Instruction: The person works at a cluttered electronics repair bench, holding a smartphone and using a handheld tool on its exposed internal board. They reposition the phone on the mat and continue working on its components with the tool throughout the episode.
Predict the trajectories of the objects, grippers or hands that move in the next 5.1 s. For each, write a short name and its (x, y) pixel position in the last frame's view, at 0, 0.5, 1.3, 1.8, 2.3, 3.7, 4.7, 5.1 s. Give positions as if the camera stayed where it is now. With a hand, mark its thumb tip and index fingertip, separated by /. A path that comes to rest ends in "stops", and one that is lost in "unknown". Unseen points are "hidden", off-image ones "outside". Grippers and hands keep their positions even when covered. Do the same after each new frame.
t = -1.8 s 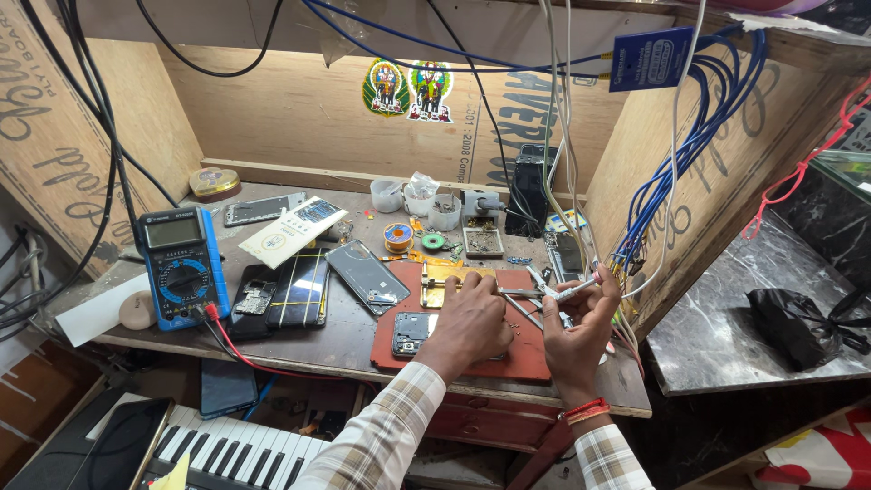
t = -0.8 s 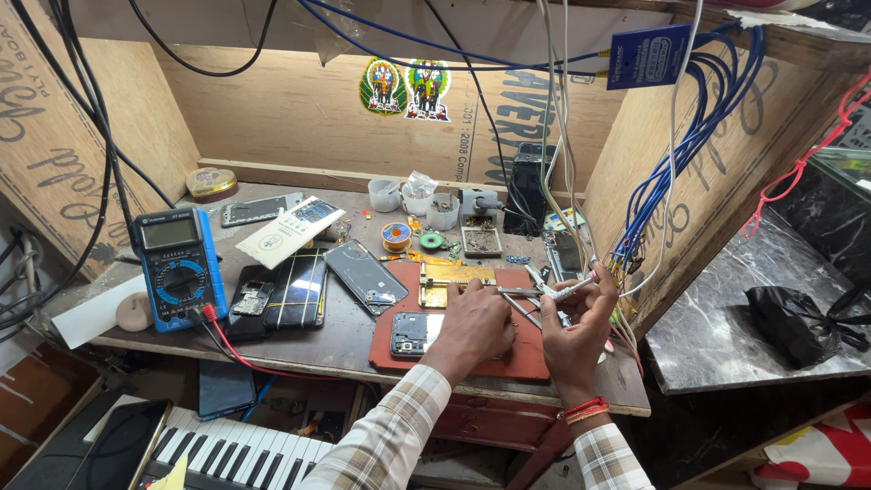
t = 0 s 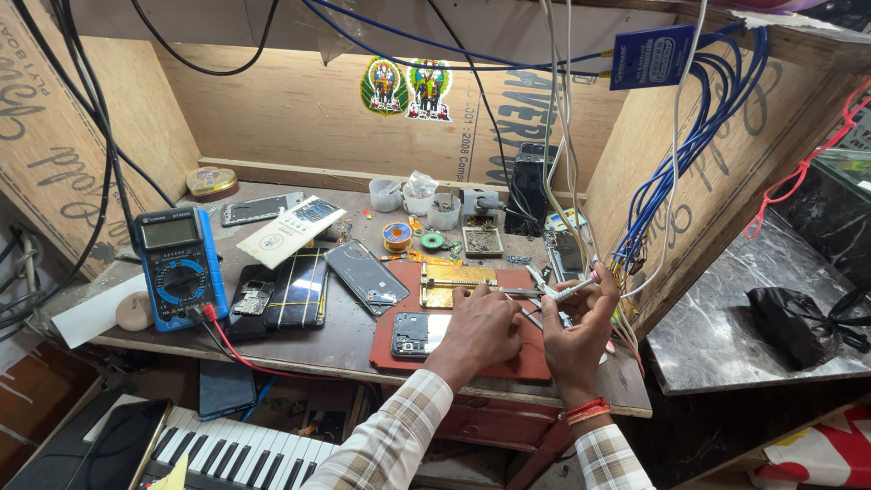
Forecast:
silver precision screwdriver: (572, 290) (570, 291) (575, 288) (570, 293) (544, 294) (532, 296) (542, 294) (542, 294)
thin glossy white phone panel: (440, 329) (440, 329) (440, 329) (440, 329) (440, 329) (461, 330) (350, 256) (353, 260)
left hand: (515, 325)/(511, 319) (518, 317)/(515, 315) (479, 307)/(476, 306) unknown
right hand: (544, 298)/(596, 262) (545, 299)/(597, 263) (546, 300)/(599, 264) (544, 302)/(599, 265) (526, 307)/(570, 262) (517, 311)/(553, 266) (522, 306)/(566, 264) (521, 307)/(564, 264)

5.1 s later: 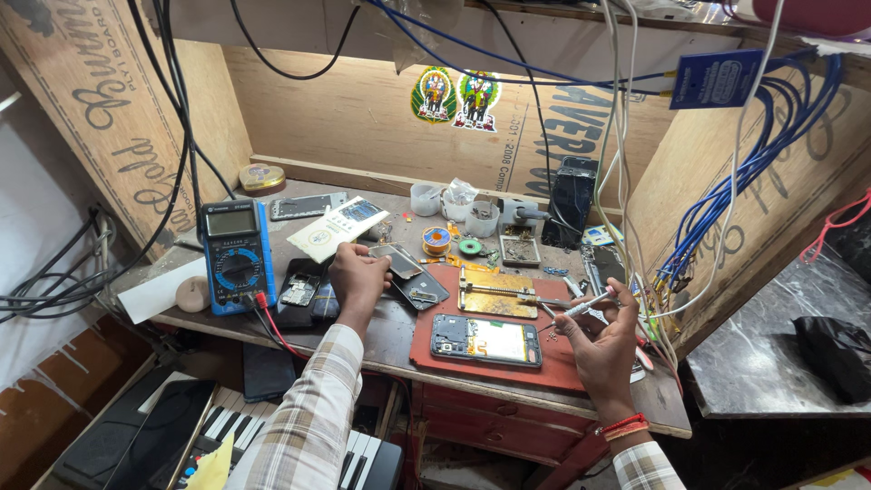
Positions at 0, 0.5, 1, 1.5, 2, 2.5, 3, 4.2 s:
silver precision screwdriver: (582, 308) (584, 307) (586, 306) (584, 308) (584, 307) (474, 279) (463, 279) (448, 281)
left hand: (389, 254)/(369, 250) (385, 256)/(369, 252) (445, 323)/(439, 313) (465, 357)/(437, 296) (469, 369)/(444, 295) (455, 349)/(439, 291) stops
right hand: (560, 318)/(607, 279) (562, 318)/(609, 280) (565, 319)/(615, 278) (565, 318)/(614, 279) (563, 320)/(609, 277) (465, 295)/(491, 247) (454, 294)/(477, 248) (446, 291)/(448, 248)

